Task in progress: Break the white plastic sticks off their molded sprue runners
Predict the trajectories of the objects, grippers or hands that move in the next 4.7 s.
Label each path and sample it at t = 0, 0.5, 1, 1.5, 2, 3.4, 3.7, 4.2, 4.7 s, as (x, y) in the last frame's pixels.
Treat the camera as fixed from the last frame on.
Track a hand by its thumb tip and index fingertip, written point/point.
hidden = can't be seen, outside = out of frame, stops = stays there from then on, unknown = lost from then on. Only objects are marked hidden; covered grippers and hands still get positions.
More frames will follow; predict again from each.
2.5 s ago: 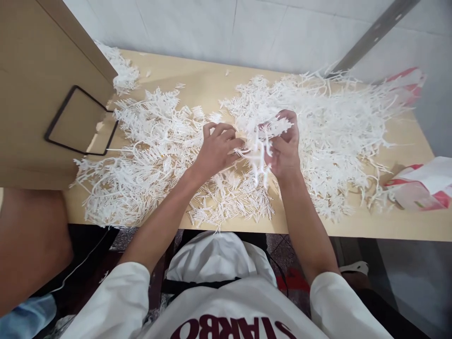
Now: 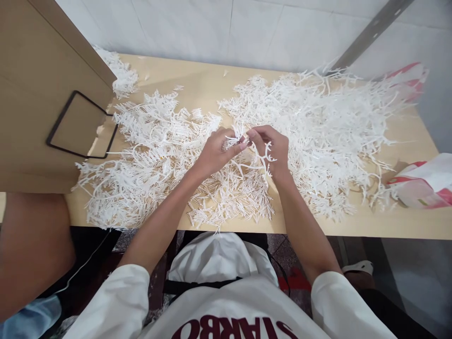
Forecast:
white branched plastic sprue runner: (247, 154) (250, 155) (243, 149) (251, 156) (244, 146) (232, 146) (244, 145) (245, 150) (239, 152)
left hand: (246, 144)/(239, 143) (242, 145)/(234, 151) (232, 132)/(229, 133) (241, 148)/(235, 148) (235, 134)/(233, 133) (228, 133)/(222, 134) (235, 134)/(230, 130) (235, 144)/(238, 142) (234, 132)/(234, 137)
right hand: (249, 134)/(244, 135) (244, 141)/(245, 152) (247, 135)/(242, 133) (240, 142)/(243, 150) (262, 126)/(257, 114) (237, 145)/(239, 152) (272, 123)/(270, 114) (241, 137)/(238, 142) (243, 135)/(241, 141)

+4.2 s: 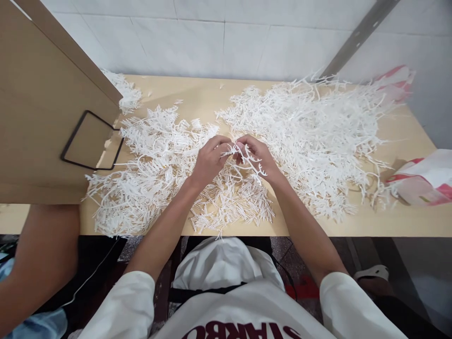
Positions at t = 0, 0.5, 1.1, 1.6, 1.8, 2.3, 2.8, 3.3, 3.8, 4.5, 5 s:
white branched plastic sprue runner: (242, 155) (236, 158) (241, 160) (234, 158) (237, 153) (240, 158) (227, 150) (234, 153) (233, 153) (226, 158) (232, 148)
left hand: (232, 150)/(235, 148) (230, 139)/(231, 144) (230, 140)/(231, 146) (226, 136)/(225, 145) (226, 134)/(226, 140) (229, 138)/(229, 148) (216, 129)/(218, 140) (232, 137)/(228, 146) (219, 129)/(220, 139) (213, 127)/(219, 140) (226, 139)/(230, 136)
right hand: (236, 144)/(235, 148) (239, 142)/(237, 147) (231, 146)/(234, 159) (232, 152)/(231, 157) (239, 144)/(234, 149) (235, 145)/(239, 157) (244, 138)/(241, 147) (229, 149)/(233, 153) (236, 143)/(230, 152) (231, 153)/(231, 161) (296, 118)/(295, 112)

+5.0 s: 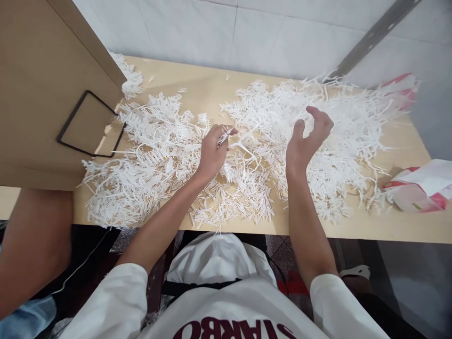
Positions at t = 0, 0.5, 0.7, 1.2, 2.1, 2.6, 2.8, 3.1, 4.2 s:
white branched plastic sprue runner: (237, 143) (239, 146) (237, 152) (238, 149) (239, 152) (241, 153) (241, 156) (236, 154) (242, 151)
left hand: (232, 134)/(236, 131) (247, 147)/(247, 141) (244, 139)/(244, 143) (239, 143)/(240, 142) (241, 143)/(239, 146) (245, 144)/(243, 146) (245, 141)/(243, 145) (235, 131)/(237, 136) (247, 146)/(248, 147)
right hand: (306, 118)/(305, 111) (247, 137)/(245, 134) (249, 135)/(247, 135) (241, 143)/(240, 134) (251, 135)/(247, 140) (246, 139)/(247, 152) (249, 138)/(249, 151) (256, 133)/(249, 148) (245, 140)/(248, 151)

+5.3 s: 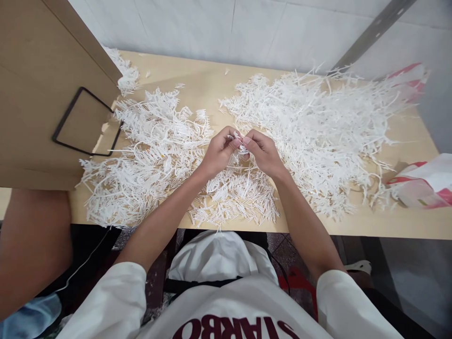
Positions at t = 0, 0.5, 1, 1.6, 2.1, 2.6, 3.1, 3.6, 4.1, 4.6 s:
left hand: (246, 139)/(239, 142) (235, 127)/(235, 130) (240, 131)/(236, 131) (237, 132)/(235, 134) (240, 131)/(237, 128) (239, 136)/(241, 137) (239, 137)/(242, 136) (240, 143)/(240, 143) (241, 145)/(241, 144) (244, 146)/(243, 146)
right hand: (244, 138)/(245, 148) (256, 125)/(249, 138) (250, 128)/(242, 138) (247, 130)/(243, 142) (251, 131)/(245, 137) (240, 138)/(242, 144) (247, 135)/(242, 144) (242, 140)/(241, 143) (244, 141)/(247, 149) (246, 143)/(247, 151)

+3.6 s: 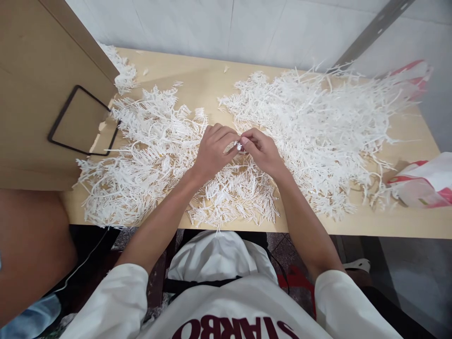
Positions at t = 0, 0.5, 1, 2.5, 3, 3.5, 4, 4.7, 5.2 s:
white branched plastic sprue runner: (238, 147) (239, 148) (241, 148) (234, 152) (233, 148) (229, 147) (228, 135) (250, 149) (247, 149)
left hand: (240, 142)/(239, 142) (240, 144)/(241, 143) (243, 146)/(242, 145) (237, 132)/(238, 143) (238, 130)/(234, 140) (229, 120)/(231, 136) (227, 121)/(228, 123) (245, 134)/(238, 134) (244, 133)/(239, 138)
right hand: (242, 139)/(240, 142) (244, 140)/(246, 149) (245, 142)/(246, 150) (241, 144)/(244, 158) (240, 138)/(241, 150) (245, 134)/(240, 148) unknown

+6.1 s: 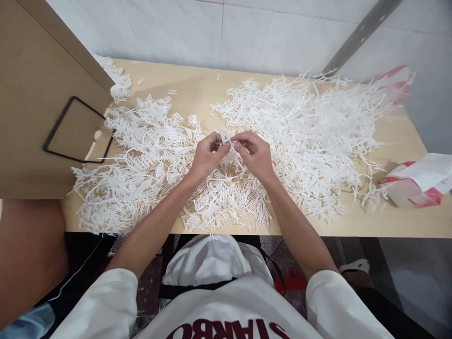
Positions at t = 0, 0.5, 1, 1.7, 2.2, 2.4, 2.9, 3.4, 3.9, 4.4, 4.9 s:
left hand: (233, 142)/(226, 147) (232, 147)/(231, 147) (228, 154)/(227, 152) (230, 146)/(227, 145) (226, 144)/(228, 143) (230, 147)/(231, 145) (230, 153)/(232, 151) (223, 150)/(224, 147) (222, 139)/(220, 139) (215, 127)/(211, 141) (221, 133)/(220, 140)
right hand: (235, 142)/(231, 139) (231, 143)/(236, 144) (235, 147)/(241, 158) (233, 143)/(230, 141) (231, 146)/(230, 142) (231, 146)/(234, 145) (236, 155)/(235, 156) (232, 154)/(236, 159) (262, 124)/(249, 125) (267, 125)/(262, 125) (234, 146)/(232, 143)

